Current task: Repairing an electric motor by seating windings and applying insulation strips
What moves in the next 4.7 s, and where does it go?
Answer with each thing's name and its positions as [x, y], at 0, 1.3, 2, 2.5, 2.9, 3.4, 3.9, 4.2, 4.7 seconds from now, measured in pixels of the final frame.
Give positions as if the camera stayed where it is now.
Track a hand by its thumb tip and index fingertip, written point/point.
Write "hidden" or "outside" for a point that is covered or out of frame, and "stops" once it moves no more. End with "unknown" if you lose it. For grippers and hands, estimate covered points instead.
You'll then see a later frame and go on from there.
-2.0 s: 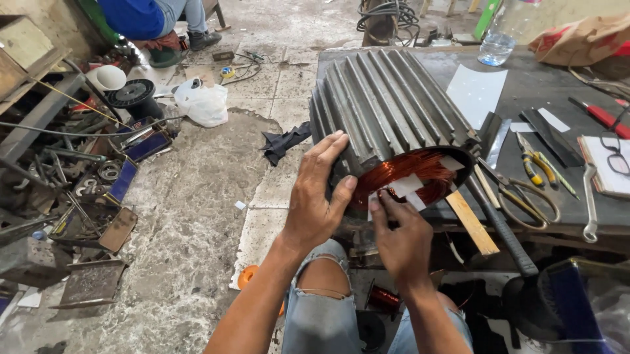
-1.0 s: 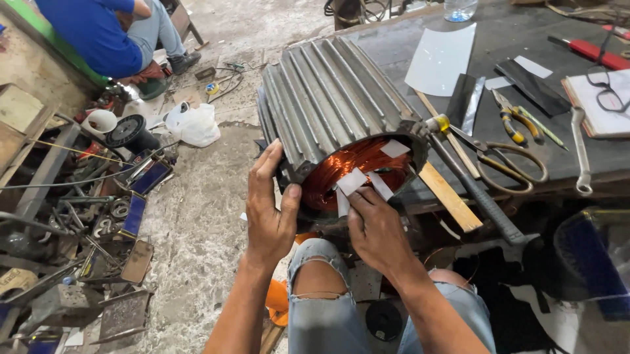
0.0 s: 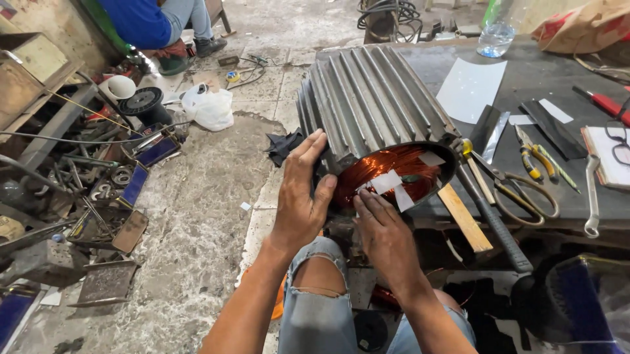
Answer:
finned electric motor stator with copper windings: [376, 130] [376, 130] [376, 130] [375, 127] [373, 140] [369, 144] [373, 138] [375, 139] [369, 140]
hammer with dark handle and yellow-taped head: [488, 211] [488, 211] hidden hidden hidden [470, 180] [476, 154] [496, 155] [497, 161]
flat wooden slat: [463, 216] [449, 200] [453, 220] [453, 220] [453, 220] [442, 202] [455, 173] [472, 135] [468, 144]
large metal scissors: [514, 191] [514, 191] [514, 191] [514, 191] [514, 191] [514, 191] [526, 194] [544, 191] [536, 191]
left hand: [331, 176]/[323, 138] [341, 162]/[332, 122] [375, 144]/[355, 111] [358, 141]/[350, 114] [309, 111]/[326, 94] [301, 101]/[324, 85] [301, 101]/[325, 83] [291, 104]/[292, 77] [418, 180]/[350, 143]
right hand: [356, 218]/[354, 197] [446, 210]/[448, 196] [454, 58]/[432, 64] [402, 49]/[398, 63] [453, 78]/[450, 107] [459, 174]/[459, 163] [452, 167]/[454, 154] [473, 138]/[476, 134] [469, 102]/[460, 136]

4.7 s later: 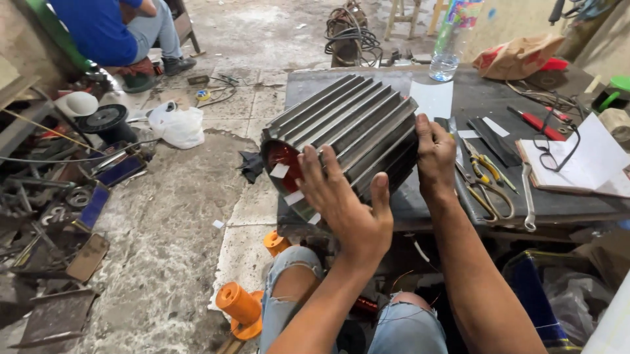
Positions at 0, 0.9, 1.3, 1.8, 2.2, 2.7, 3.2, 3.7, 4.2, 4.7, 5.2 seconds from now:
finned electric motor stator with copper windings: [340, 148] [343, 151] [350, 148] [352, 151] [350, 149] [349, 144] [357, 142] stops
flat wooden slat: [428, 152] [432, 168] stops
left hand: [383, 178]/[324, 148] [284, 134]/[277, 110] [289, 139]/[264, 115] [282, 133]/[270, 109] [301, 93]/[312, 76] [292, 105]/[299, 87] [290, 113]/[288, 94] [350, 226]/[287, 157] [330, 204]/[293, 153] stops
right hand: [422, 115]/[417, 144] [408, 200]/[399, 203] [421, 72]/[382, 97] [415, 118]/[422, 127] [425, 167]/[411, 177] [417, 165]/[417, 139] [432, 154]/[419, 126] [340, 226]/[342, 218] [339, 212]/[334, 210] [339, 215]/[338, 210] [342, 215]/[338, 206]

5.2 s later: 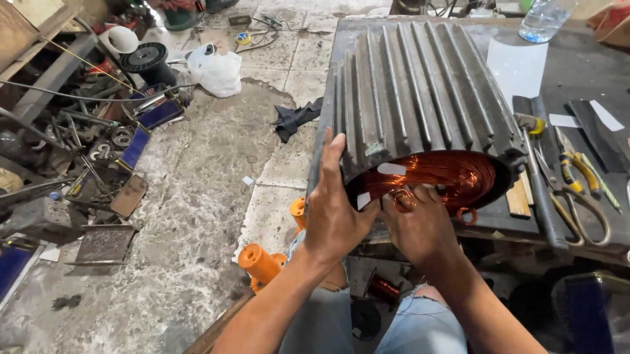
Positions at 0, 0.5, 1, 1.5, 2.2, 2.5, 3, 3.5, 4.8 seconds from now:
long white insulation paper strip: [606, 115] [606, 115] [606, 115] [606, 115] [606, 115] [606, 115] [619, 103] [556, 115] [562, 249]
short white insulation paper strip: [564, 121] [564, 121] [564, 121] [564, 121] [564, 121] [564, 121] [564, 121] [557, 124] [503, 272]
left hand: [374, 197]/[338, 135] [372, 201]/[338, 136] [380, 195]/[334, 141] [386, 195]/[338, 140] [378, 200]/[336, 144] [385, 192]/[337, 145] [387, 201]/[333, 146] [384, 201]/[332, 145] [431, 296]/[411, 257]
right hand: [384, 209]/[380, 198] [384, 211]/[387, 205] [379, 208]/[388, 196] [384, 218]/[380, 198] [559, 229]/[546, 215] [628, 139]/[629, 123] [619, 126]/[625, 112] [565, 130]/[563, 108] [525, 261]/[524, 253]

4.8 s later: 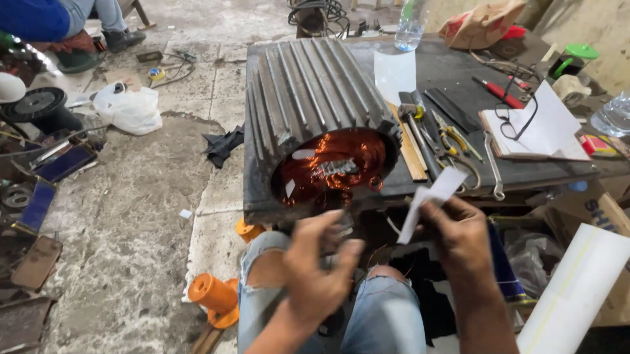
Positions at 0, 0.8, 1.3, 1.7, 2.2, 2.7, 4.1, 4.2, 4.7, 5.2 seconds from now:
large metal scissors: [455, 165] [455, 165] [455, 165] [455, 165] [455, 165] [455, 165] [494, 197] [475, 222] [385, 274] [386, 277]
long white insulation paper strip: [443, 189] [367, 236] [350, 237] [349, 236] [347, 232] [340, 233] [336, 236] [340, 238] [351, 254] [353, 256]
short white insulation paper strip: [411, 218] [341, 231] [324, 224] [321, 225] [322, 221] [319, 224] [315, 226] [318, 227] [328, 237] [332, 238]
left hand: [351, 238]/[332, 214] [363, 234]/[359, 232] [345, 225]/[344, 229] [345, 224]/[339, 232] [340, 223]/[341, 225] [337, 224]/[344, 223] [335, 220]/[336, 234] [340, 222]/[341, 235] [354, 235]/[355, 233] [356, 238]/[357, 231]
right hand: [423, 206]/[422, 200] [366, 251]/[363, 259] [447, 176]/[449, 174] [450, 175]/[454, 165] [486, 178]/[495, 171] [492, 183]/[499, 165] [467, 195]/[478, 189] [447, 228]/[455, 228] [370, 283]/[380, 289] [371, 284]/[379, 291]

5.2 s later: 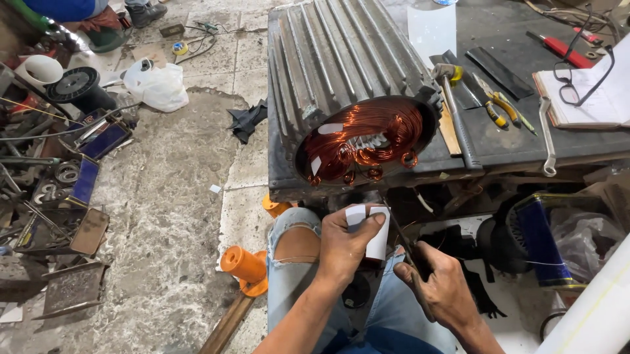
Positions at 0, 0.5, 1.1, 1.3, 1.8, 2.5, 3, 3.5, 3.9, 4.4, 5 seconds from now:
large metal scissors: [413, 256] [423, 238] [396, 248] [396, 248] [397, 251] [421, 238] [419, 240] [407, 242] [402, 248] [407, 248] [494, 129]
long white insulation paper strip: [378, 234] [387, 220] [363, 204] [364, 204] [364, 205] [383, 223] [392, 241] [374, 227] [376, 232] [382, 232] [368, 238]
short white insulation paper strip: [355, 214] [371, 225] [337, 203] [338, 203] [339, 204] [357, 221] [371, 242] [348, 214] [353, 215] [357, 215] [337, 220]
left hand: [381, 215]/[383, 208] [402, 230]/[397, 228] [364, 198]/[371, 199] [366, 199]/[371, 201] [368, 199]/[370, 201] [388, 219]/[388, 217] [397, 253]/[398, 236] [374, 215]/[375, 206] [379, 218]/[380, 210] [385, 218]/[387, 209] [362, 219]/[362, 216]
right hand: [397, 262]/[405, 269] [399, 245]/[405, 241] [380, 260]/[390, 251] [381, 260]/[392, 256] [382, 262]/[387, 259] [394, 246]/[394, 243] [403, 252]/[405, 248] [391, 253]/[398, 253] [386, 260]/[396, 262] [390, 263]/[402, 266] [489, 138]/[514, 135]

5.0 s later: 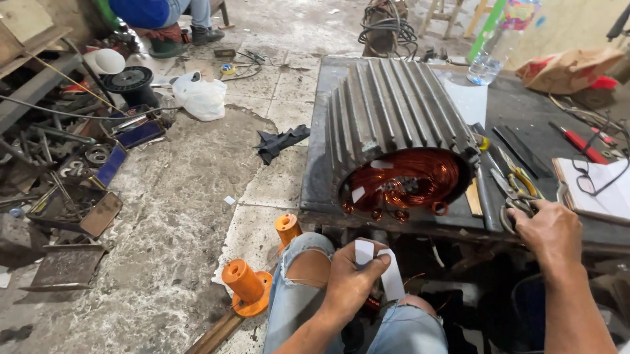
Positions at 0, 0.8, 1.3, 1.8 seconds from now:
long white insulation paper strip: [391, 275] [386, 254] [391, 254] [400, 235]
short white insulation paper strip: [364, 252] [361, 251] [360, 250] [351, 239]
left hand: [389, 256]/[388, 254] [393, 256]/[393, 246] [397, 258]/[392, 247] [388, 238]/[384, 224]
right hand: [510, 209]/[533, 211] [393, 275]/[394, 264] [389, 271]/[389, 256] [405, 247]/[409, 235]

